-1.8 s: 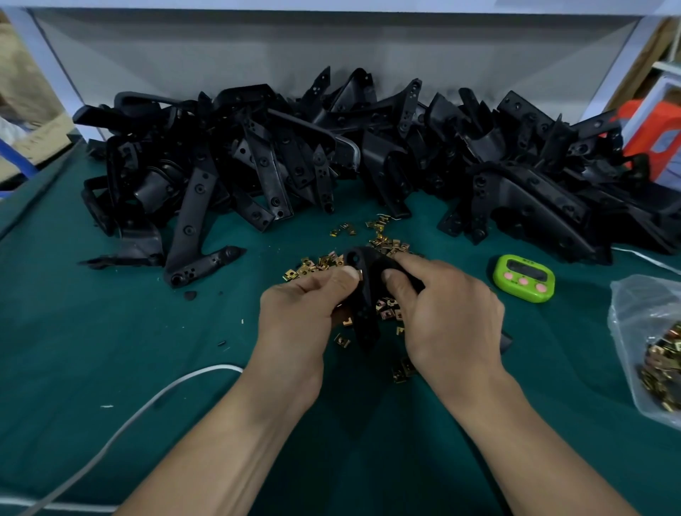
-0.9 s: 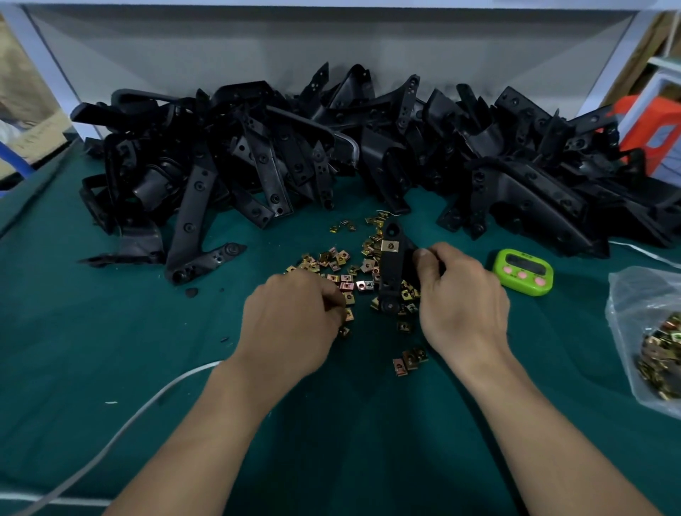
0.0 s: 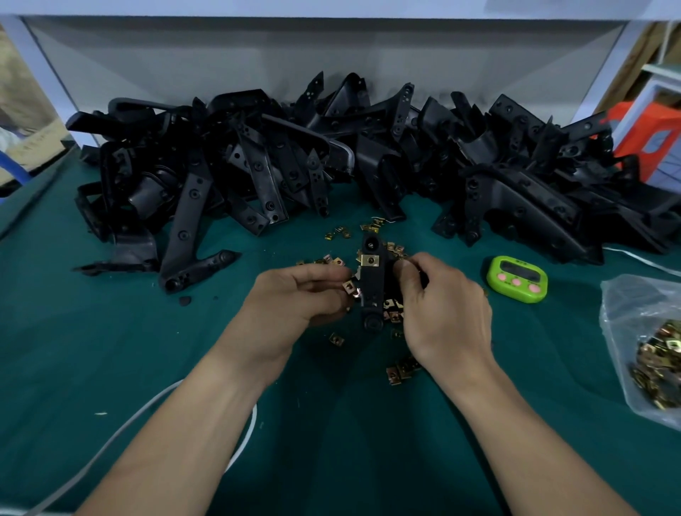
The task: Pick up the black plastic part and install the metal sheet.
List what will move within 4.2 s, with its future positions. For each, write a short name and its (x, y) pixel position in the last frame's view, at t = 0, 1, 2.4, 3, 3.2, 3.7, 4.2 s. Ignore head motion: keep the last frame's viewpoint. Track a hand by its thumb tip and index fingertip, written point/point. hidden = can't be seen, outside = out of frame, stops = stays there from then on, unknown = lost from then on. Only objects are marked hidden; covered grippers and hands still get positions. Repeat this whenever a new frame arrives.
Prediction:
small brass metal clip: (370, 261) (370, 262) (383, 253) (375, 266) (376, 261) (369, 271) (360, 275)
small brass metal clip: (350, 287) (350, 280) (366, 286) (366, 302) (370, 299) (367, 308) (360, 312)
left hand: (343, 304)/(350, 281) (345, 287)/(352, 270) (363, 289)/(359, 273) (365, 302)/(360, 285) (368, 301)/(362, 286) (366, 311)/(357, 293) (355, 317)/(350, 295)
right hand: (406, 258)/(404, 280) (404, 258)/(402, 286) (420, 250)/(424, 287) (412, 248)/(408, 260) (416, 244)/(413, 260) (407, 250)/(409, 269) (402, 251)/(405, 268)

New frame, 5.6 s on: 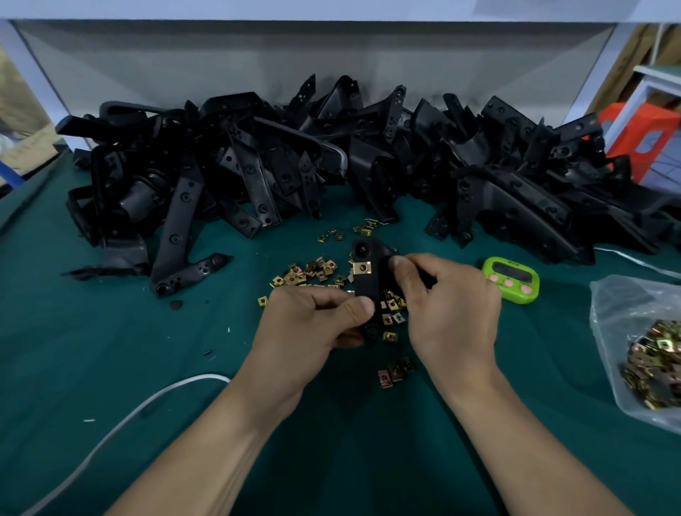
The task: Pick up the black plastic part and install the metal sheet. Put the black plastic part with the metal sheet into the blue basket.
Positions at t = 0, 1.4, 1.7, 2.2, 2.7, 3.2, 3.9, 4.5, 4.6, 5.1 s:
black plastic bracket: (384, 272) (391, 270) (384, 277) (376, 282) outside outside hidden hidden hidden hidden
black plastic bracket: (517, 203) (517, 203) (517, 203) (517, 203) hidden hidden hidden (577, 182) (540, 182) (492, 192)
small brass metal clip: (362, 268) (373, 254) (363, 266) (352, 274) (655, 200) hidden hidden hidden hidden hidden
small brass metal clip: (367, 306) (367, 294) (362, 306) (355, 315) (599, 248) hidden hidden hidden hidden hidden
left hand: (374, 300)/(371, 314) (356, 296)/(367, 287) (342, 274)/(357, 271) (342, 273)/(354, 282) (620, 193)/(660, 197) outside outside (506, 196)/(531, 189) (433, 200)/(457, 193) (325, 263)/(321, 247)
right hand: (402, 253)/(395, 272) (410, 250)/(404, 280) (401, 256)/(400, 289) (389, 258)/(392, 288) (672, 333)/(666, 271) outside outside (547, 233)/(534, 215) (499, 236)/(508, 188) (425, 234)/(451, 212)

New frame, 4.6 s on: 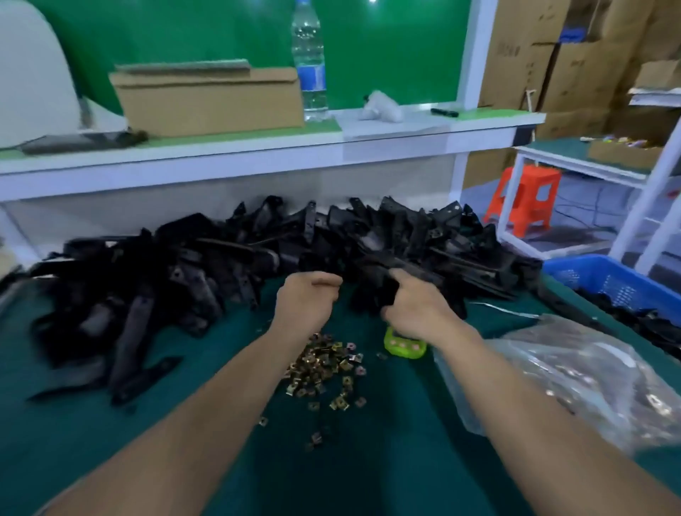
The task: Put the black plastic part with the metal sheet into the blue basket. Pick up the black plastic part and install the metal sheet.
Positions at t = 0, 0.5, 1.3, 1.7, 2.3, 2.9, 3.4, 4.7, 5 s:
black plastic bracket: (392, 272) (370, 279) (298, 395) (264, 401) (299, 363) (294, 363) (288, 365) (284, 366) (272, 364)
small brass metal clip: hidden hidden hidden hidden hidden (226, 368) (220, 354) (244, 357) (270, 357)
left hand: (331, 290)/(343, 285) (257, 351)/(256, 337) (283, 349)/(296, 348) (251, 362)/(230, 357) (234, 367)/(242, 359) (223, 369)/(234, 357) (223, 355)/(223, 350) (247, 360)/(246, 354) (270, 361)/(267, 349)
right hand: (384, 309)/(388, 271) (339, 312)/(356, 292) (302, 361)/(303, 364) (292, 409)/(274, 404) (318, 381)/(306, 358) (317, 382)/(310, 353) (315, 382)/(303, 362) (309, 388)/(298, 364) (297, 366)/(294, 349)

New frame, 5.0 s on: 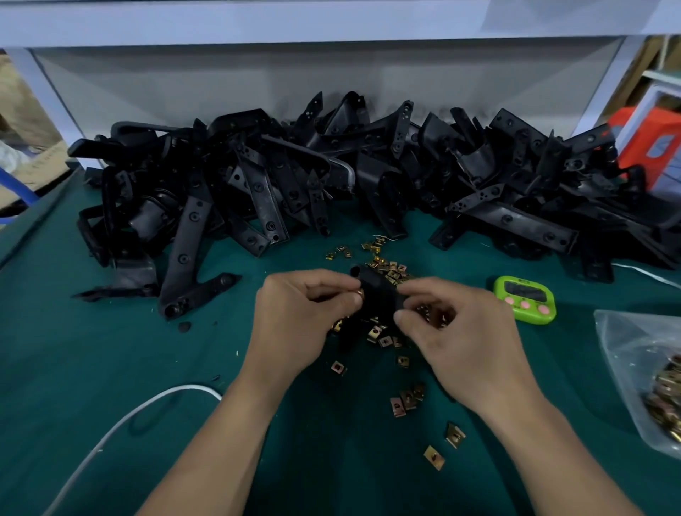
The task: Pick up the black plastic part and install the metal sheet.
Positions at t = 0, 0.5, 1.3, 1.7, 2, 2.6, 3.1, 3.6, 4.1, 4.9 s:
black plastic bracket: (389, 305) (405, 330) (405, 330) (405, 330) (405, 330) (402, 320) (406, 327) (406, 327) (406, 327) (405, 318)
small brass metal clip: (360, 293) (382, 311) (391, 315) (385, 309) (357, 281) (345, 273) (376, 304) (380, 300) (381, 307) (364, 293)
left hand: (358, 298)/(359, 282) (378, 314)/(383, 300) (386, 316)/(392, 299) (388, 318)/(392, 290) (356, 287)/(354, 268) (346, 277)/(350, 262) (372, 307)/(381, 307) (374, 304)/(385, 297) (366, 305)/(384, 291) (355, 296)/(362, 293)
right hand: (396, 311)/(395, 288) (384, 318)/(387, 321) (394, 303)/(383, 307) (395, 302)/(379, 303) (391, 321)/(380, 317) (398, 313)/(410, 306) (377, 307)/(374, 297) (380, 305)/(378, 295) (381, 311)/(386, 315) (394, 307)/(418, 294)

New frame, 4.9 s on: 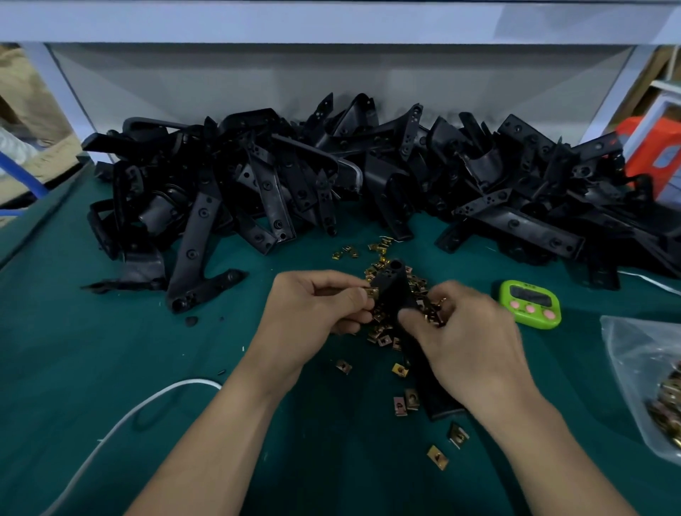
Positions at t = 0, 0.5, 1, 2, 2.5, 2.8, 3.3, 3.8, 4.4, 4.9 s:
black plastic bracket: (411, 319) (420, 299) (411, 298) (408, 302) (408, 304) (435, 301) (438, 278) (438, 294) (419, 304) (413, 313)
small brass metal clip: (371, 293) (357, 289) (361, 290) (374, 294) (373, 291) (404, 272) (401, 272) (398, 271) (386, 277) (378, 306)
left hand: (362, 295)/(369, 292) (348, 288)/(358, 292) (360, 283)/(369, 292) (371, 286)/(377, 296) (366, 281)/(375, 292) (303, 281)/(308, 272) (346, 308)/(353, 297) (343, 301)/(358, 293) (378, 276)/(383, 296) (373, 302)/(371, 320)
right hand: (400, 308)/(424, 296) (425, 311)/(431, 288) (417, 306)/(418, 285) (414, 312)/(416, 291) (414, 312)/(416, 292) (435, 302)/(440, 284) (452, 287)/(438, 261) (450, 288)/(433, 275) (425, 299)/(407, 277) (427, 307)/(409, 289)

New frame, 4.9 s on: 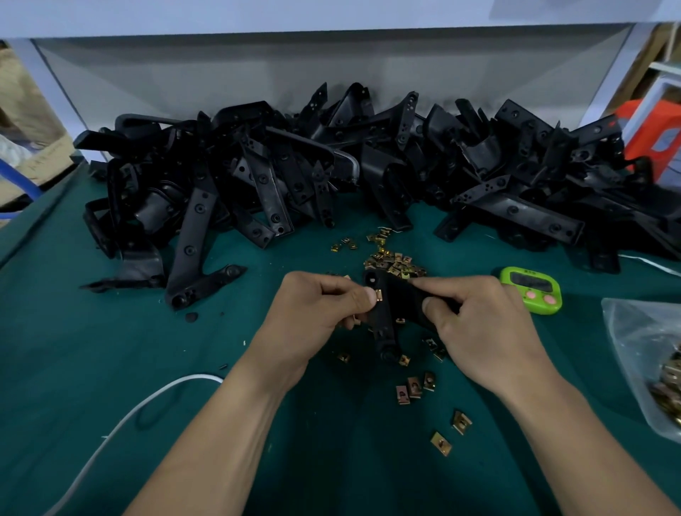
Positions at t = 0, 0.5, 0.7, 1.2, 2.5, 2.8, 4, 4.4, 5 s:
black plastic bracket: (413, 302) (416, 294) (417, 294) (415, 293) (428, 285) (428, 286) (423, 286) (416, 283) (456, 283)
small brass metal clip: (378, 296) (390, 256) (389, 257) (386, 260) (397, 258) (397, 258) (393, 264) (383, 268) (423, 258)
small brass metal clip: hidden hidden (325, 304) (320, 278) (370, 311) (376, 296) (384, 306) (390, 308) (414, 304)
left hand: (372, 292)/(371, 310) (315, 274)/(319, 271) (327, 311)/(327, 297) (316, 276)/(321, 259) (367, 326)/(376, 305) (370, 299)/(381, 304) (373, 308)/(374, 320) (379, 308)/(379, 322) (419, 250)/(422, 272)
right hand: (427, 296)/(409, 278) (425, 286)/(417, 268) (427, 287)/(418, 270) (424, 289)/(416, 271) (431, 280)/(425, 258) (432, 280)/(424, 257) (432, 280)/(420, 260) (426, 281)/(418, 262) (455, 282)/(454, 256)

